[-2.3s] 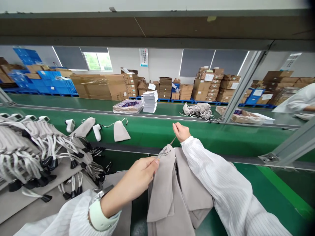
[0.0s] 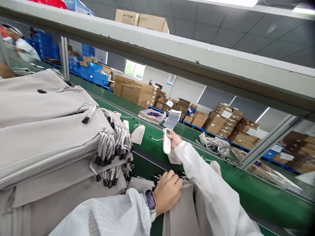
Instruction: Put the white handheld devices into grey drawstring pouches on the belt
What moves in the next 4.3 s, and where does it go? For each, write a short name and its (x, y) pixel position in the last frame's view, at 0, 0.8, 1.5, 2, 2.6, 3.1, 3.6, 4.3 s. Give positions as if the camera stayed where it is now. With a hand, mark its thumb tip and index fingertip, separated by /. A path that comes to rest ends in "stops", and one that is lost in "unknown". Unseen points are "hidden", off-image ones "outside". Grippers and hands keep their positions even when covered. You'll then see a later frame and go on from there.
white handheld device: (167, 141) (286, 186) hidden hidden hidden hidden hidden hidden
grey drawstring pouch: (183, 213) (239, 231) (264, 216) (233, 207) (238, 171) (206, 159) (278, 196) (278, 196)
white handheld device: (126, 125) (126, 125) (126, 125) (126, 125) (126, 125) (126, 125) (169, 145) (189, 167)
grey drawstring pouch: hidden hidden (190, 232) (190, 232) (190, 232) (190, 232) (181, 217) (189, 211)
left hand: (181, 188)/(179, 188) (201, 193)/(200, 197) (188, 163)/(183, 167) (189, 177)/(178, 186) (208, 191)/(202, 203) (184, 188)/(186, 179) (179, 184)/(177, 187) (189, 168)/(186, 171)
right hand: (166, 134)/(165, 129) (224, 162)/(221, 152) (194, 153)/(182, 162) (194, 153)/(190, 157) (206, 153)/(207, 142) (194, 159)/(195, 150) (167, 145)/(168, 139) (191, 151)/(186, 164)

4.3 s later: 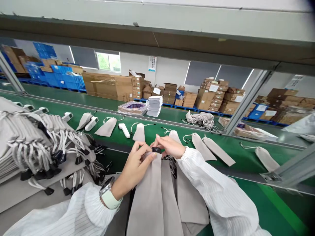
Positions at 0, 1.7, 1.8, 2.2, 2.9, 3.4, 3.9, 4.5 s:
grey drawstring pouch: (148, 197) (211, 149) stops
white handheld device: (125, 130) (125, 130) (125, 130) (125, 130) (162, 137) (169, 129) (158, 143) hidden
grey drawstring pouch: (170, 203) (162, 198) (164, 201) (164, 202) (164, 200) (165, 202) (159, 194) (147, 183)
right hand: (157, 135)/(156, 149) (167, 161)/(162, 158) (166, 163)/(162, 162) (166, 168)/(163, 163) (165, 139)/(166, 139) (165, 136)/(170, 119) (158, 137)/(156, 139) (161, 138)/(156, 141)

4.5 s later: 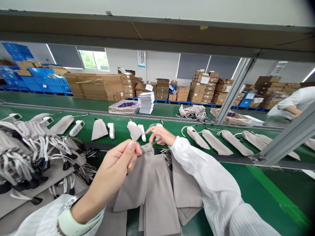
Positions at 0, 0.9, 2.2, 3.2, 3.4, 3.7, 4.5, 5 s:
grey drawstring pouch: (135, 180) (225, 140) stops
white handheld device: (142, 132) (142, 132) (156, 125) hidden hidden hidden hidden hidden
grey drawstring pouch: (160, 197) (158, 196) (153, 190) (144, 178) (133, 191) (192, 117) (238, 142) (238, 142)
white handheld device: (111, 130) (111, 130) (111, 130) (111, 130) (111, 130) (111, 130) (168, 121) (143, 145)
grey drawstring pouch: hidden hidden hidden (155, 214) (155, 214) (156, 196) (155, 198) (133, 199)
left hand: (139, 147)/(142, 161) (150, 166)/(150, 167) (150, 153)/(148, 158) (142, 150)/(141, 165) (138, 146)/(145, 149) (151, 159)/(153, 154) (152, 161)/(150, 165) (143, 146)/(141, 148)
right hand: (151, 135)/(148, 138) (157, 133)/(157, 127) (158, 124)/(163, 109) (155, 129)/(154, 132) (141, 159)/(136, 150) (190, 119)/(196, 114) (170, 120)/(177, 111) (144, 138)/(142, 146)

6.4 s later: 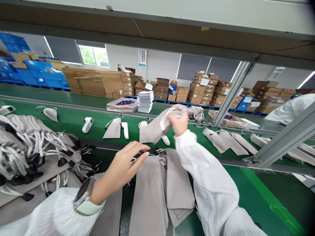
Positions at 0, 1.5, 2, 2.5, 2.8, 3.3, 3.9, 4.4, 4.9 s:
grey drawstring pouch: (158, 127) (227, 144) stops
grey drawstring pouch: (148, 197) (149, 193) (146, 173) (176, 126) (181, 132) (225, 139) stops
white handheld device: (125, 130) (125, 130) (125, 130) (125, 130) (125, 130) (169, 128) (146, 148) hidden hidden
grey drawstring pouch: hidden (121, 217) (121, 217) (121, 217) (138, 201) (138, 203) (124, 200) (129, 187) (150, 168)
left hand: (146, 155)/(149, 151) (141, 145)/(140, 148) (144, 153)/(134, 165) (144, 152)/(147, 157) (146, 164)/(149, 161) (146, 163)/(144, 167) (142, 147)/(142, 150) (140, 146)/(135, 153) (143, 151)/(149, 159)
right hand: (165, 118)/(170, 109) (142, 132)/(139, 149) (165, 117)/(159, 123) (173, 120)/(179, 113) (180, 131)/(185, 124) (168, 130)/(173, 119) (148, 135)/(141, 147) (152, 133)/(145, 136) (145, 154)/(143, 134)

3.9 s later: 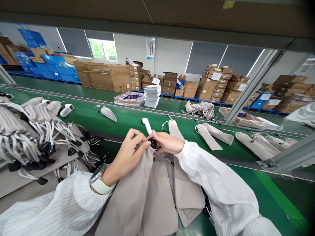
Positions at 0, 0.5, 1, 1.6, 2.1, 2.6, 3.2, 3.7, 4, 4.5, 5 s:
grey drawstring pouch: (129, 193) (134, 181) (157, 165) (202, 131) (202, 131) (202, 131) (202, 131) (202, 131) (202, 131) hidden hidden
white handheld device: (147, 125) (147, 125) (147, 125) (147, 125) (172, 114) (152, 140) hidden hidden hidden hidden hidden
grey drawstring pouch: (160, 200) (160, 200) (160, 200) (165, 197) (164, 190) (143, 195) (162, 173) (161, 136) (190, 137) (190, 133) (194, 131)
left hand: (148, 141)/(148, 144) (146, 140)/(141, 146) (150, 145)/(155, 153) (148, 165)/(148, 167) (157, 152)/(152, 158) (150, 145)/(150, 148) (153, 152)/(140, 165) (153, 149)/(159, 147) (159, 170)/(160, 170) (19, 157)/(14, 143) outside
right hand: (154, 129)/(147, 140) (158, 127)/(151, 130) (151, 148)/(149, 127) (182, 127)/(184, 120) (169, 121)/(176, 106) (157, 127)/(149, 137) (175, 119)/(171, 121) (166, 128)/(166, 121) (190, 123)/(196, 119) (186, 133)/(189, 127) (188, 134)/(192, 130)

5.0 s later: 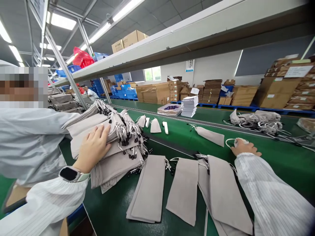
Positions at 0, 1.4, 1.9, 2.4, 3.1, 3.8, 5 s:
grey drawstring pouch: (240, 144) (285, 165) stops
white handheld device: (165, 127) (165, 127) (165, 127) (165, 127) (201, 130) (213, 133) hidden
bunch of grey drawstring pouches: (91, 131) (184, 188) (175, 205) (171, 198) (174, 194) stops
grey drawstring pouch: hidden hidden (201, 210) (204, 198) (202, 193) (204, 199) (178, 173)
left hand: (112, 139)/(111, 126) (186, 162)/(189, 164) (205, 181)/(200, 168) (181, 175)/(177, 171) (193, 162)/(193, 158) (196, 163)/(196, 158) (206, 134)/(204, 136)
right hand: (231, 147)/(237, 143) (201, 162)/(195, 148) (192, 195)/(190, 150) (211, 168)/(217, 173) (203, 136)/(207, 127) (210, 128)/(221, 111) (204, 129)/(191, 138)

